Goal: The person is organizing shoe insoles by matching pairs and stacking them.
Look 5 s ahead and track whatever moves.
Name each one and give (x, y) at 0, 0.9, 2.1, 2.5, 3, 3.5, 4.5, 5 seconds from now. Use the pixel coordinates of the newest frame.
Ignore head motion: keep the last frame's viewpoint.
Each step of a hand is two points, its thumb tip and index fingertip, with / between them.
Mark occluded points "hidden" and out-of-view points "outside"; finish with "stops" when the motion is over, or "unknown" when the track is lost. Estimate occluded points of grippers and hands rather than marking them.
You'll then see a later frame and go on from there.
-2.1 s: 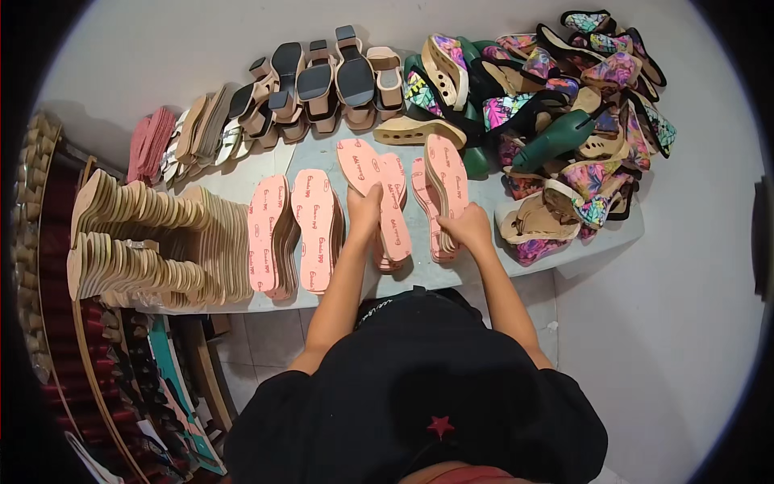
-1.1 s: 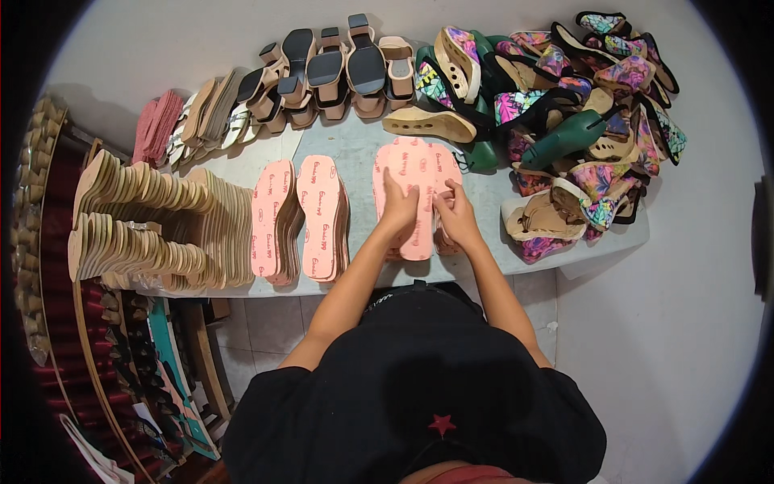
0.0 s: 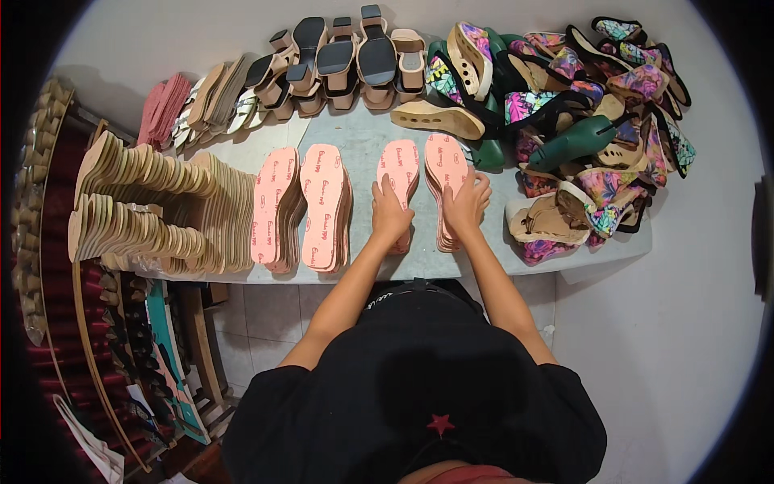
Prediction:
stack of pink insoles: (395, 188) (407, 187) (348, 188) (286, 203) (269, 229) (271, 231) (273, 230) (281, 237)
left hand: (408, 209)/(383, 173) (393, 209)/(381, 182) (369, 200)/(374, 182) (307, 217)/(326, 201) (243, 253)/(249, 238) (249, 256)/(257, 249) (288, 254)/(260, 241) (279, 279)/(264, 268)
right hand: (448, 187)/(469, 168) (400, 213)/(404, 191) (372, 188)/(379, 170) (322, 241)/(308, 169) (301, 248)/(285, 200) (303, 243)/(289, 209) (299, 264)/(282, 202) (416, 174)/(455, 146)

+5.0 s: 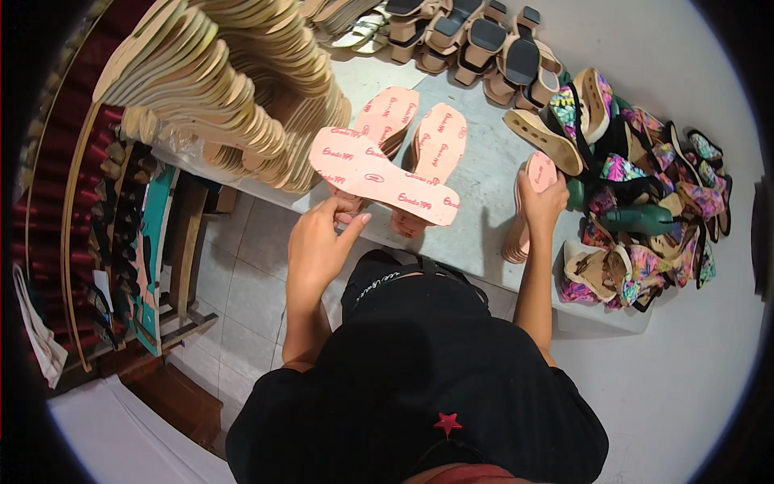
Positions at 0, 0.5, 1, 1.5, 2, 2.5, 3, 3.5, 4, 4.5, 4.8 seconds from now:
stack of pink insoles: (530, 203) (527, 196) (522, 201) (527, 180) (527, 195) (537, 192) (542, 194) (533, 182) (515, 101) (445, 104) (431, 109)
left hand: (365, 223)/(346, 203) (523, 221)/(518, 208) (525, 188)/(518, 206) (524, 204)/(520, 191) (526, 225)/(509, 158) (537, 217)/(521, 163) (544, 220)/(533, 155) (546, 187)/(521, 158) (498, 76)/(442, 59) (376, 54)/(387, 64) (372, 130)/(347, 107)
right hand: (519, 179)/(559, 173) (517, 215)/(556, 203) (522, 198)/(534, 201) (537, 212)/(541, 188) (548, 230)/(550, 184) (552, 227)/(551, 179) (554, 226)/(556, 173) (511, 222)/(555, 194) (521, 141)/(550, 104) (437, 94)/(437, 93) (424, 97)/(434, 100)

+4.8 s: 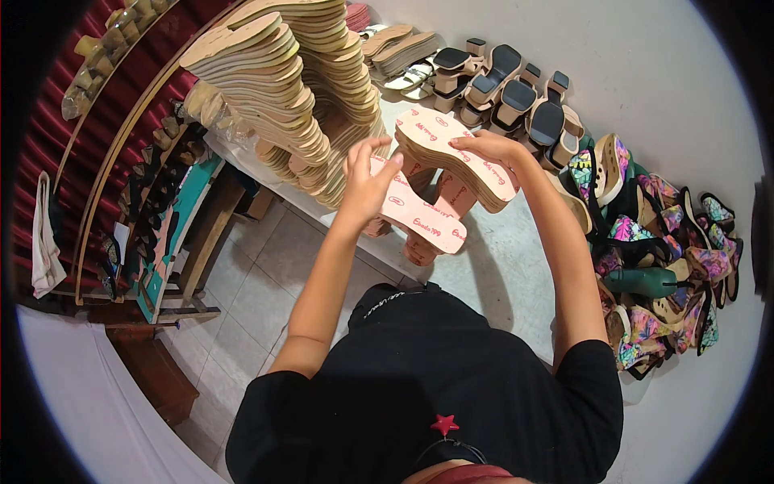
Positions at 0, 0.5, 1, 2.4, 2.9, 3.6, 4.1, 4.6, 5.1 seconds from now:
stack of pink insoles: (457, 155) (437, 159) (436, 161) stops
bunch of thin tan insoles: (626, 322) (626, 322) (626, 322) (626, 322) (626, 322) (605, 331) (613, 322) (601, 277) (553, 259)
left hand: (401, 160)/(385, 139) (424, 225)/(377, 169) (425, 226)/(377, 169) (457, 221)/(456, 186) (538, 291)/(543, 291) (579, 325)/(583, 302) (597, 308)/(602, 296) (560, 277)/(552, 262) (535, 267)/(534, 257)
right hand: (452, 144)/(462, 149) (434, 151)/(446, 157) (432, 156)/(442, 156) (521, 238)/(526, 234) (566, 302)/(572, 298) (603, 335)/(607, 329) (600, 338)/(606, 334) (582, 302)/(585, 292) (539, 265)/(547, 257)

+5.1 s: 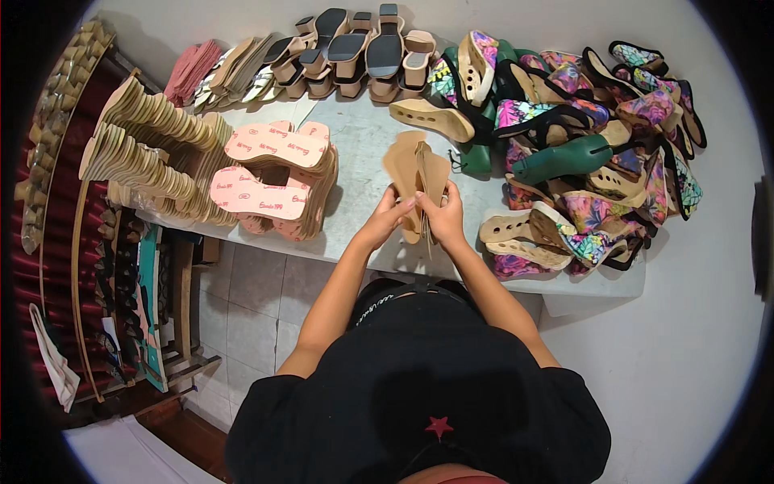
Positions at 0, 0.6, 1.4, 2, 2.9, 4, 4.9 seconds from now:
bunch of thin tan insoles: (405, 179) (364, 173) (370, 184) stops
bunch of thin tan insoles: (433, 181) (450, 199) (431, 210) (433, 207) stops
left hand: (407, 196)/(413, 186) (381, 190)/(390, 184) (421, 220)/(422, 212) (423, 214)/(423, 197) (421, 164)/(453, 169) (409, 151)/(444, 158) (412, 153)/(444, 158)
right hand: (420, 192)/(433, 180) (435, 195)/(437, 193) (437, 225)/(451, 219) (440, 209)/(456, 199) (444, 195)/(456, 182) (441, 175)/(443, 170) (435, 178)/(442, 167)

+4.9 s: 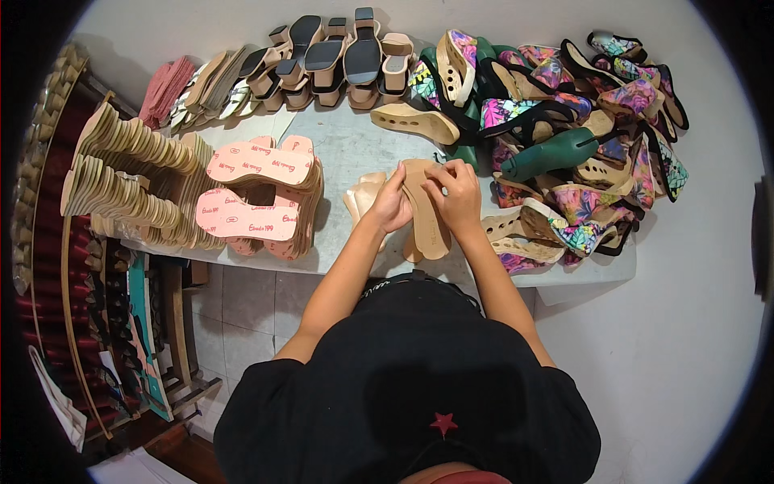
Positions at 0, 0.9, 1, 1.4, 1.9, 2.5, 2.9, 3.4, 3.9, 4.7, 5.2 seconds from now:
bunch of thin tan insoles: (426, 208) (423, 206) (423, 206) (421, 206) (420, 214) (414, 213) (414, 213) (413, 216) (405, 211) (416, 215) (419, 215)
left hand: (400, 161)/(433, 163) (412, 184)/(440, 192) (412, 185)/(439, 192) (416, 193)/(438, 196) (395, 178)/(426, 183) (396, 170)/(433, 182) (399, 170)/(435, 184) (401, 173)/(435, 185) (371, 165)/(403, 162) (386, 170)/(410, 165) (397, 170)/(425, 173)
right hand: (426, 184)/(432, 174) (447, 162)/(445, 158) (447, 162)/(446, 157) (448, 162)/(447, 156) (452, 168)/(451, 164) (429, 183)/(431, 175) (429, 183)/(430, 175) (426, 186)/(429, 177) (444, 192)/(444, 188) (432, 189)/(428, 180) (430, 182)/(428, 172)

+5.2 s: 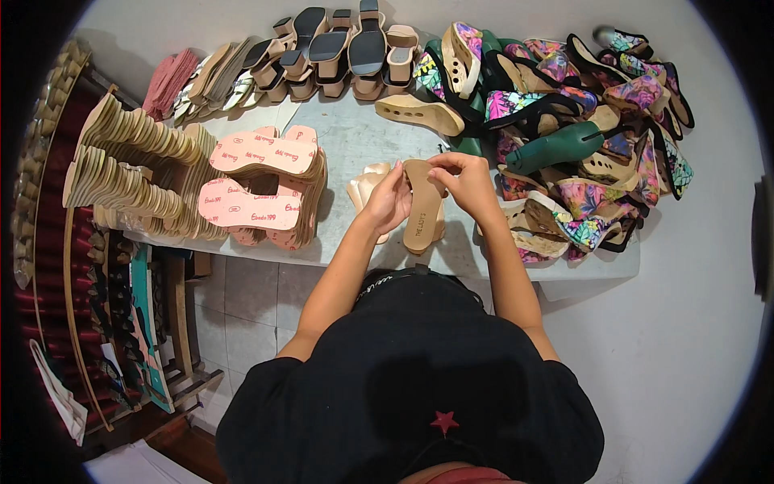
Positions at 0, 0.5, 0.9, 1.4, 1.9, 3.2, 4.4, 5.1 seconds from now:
bunch of thin tan insoles: (422, 206) (421, 206) (424, 209) (420, 201) (421, 211) (421, 208) (428, 190) (479, 205)
left hand: (401, 160)/(429, 164) (403, 159)/(437, 169) (423, 179)/(434, 174) (406, 172)/(432, 169) (402, 167)/(426, 168) (404, 165)/(435, 170) (435, 203)/(445, 205) (434, 211)/(413, 202)
right hand: (433, 172)/(432, 163) (432, 174)/(431, 164) (430, 169)/(430, 161) (439, 169)/(437, 161) (428, 180)/(426, 173) (429, 173)/(427, 163) (436, 163)/(436, 153) (490, 189)/(488, 185)

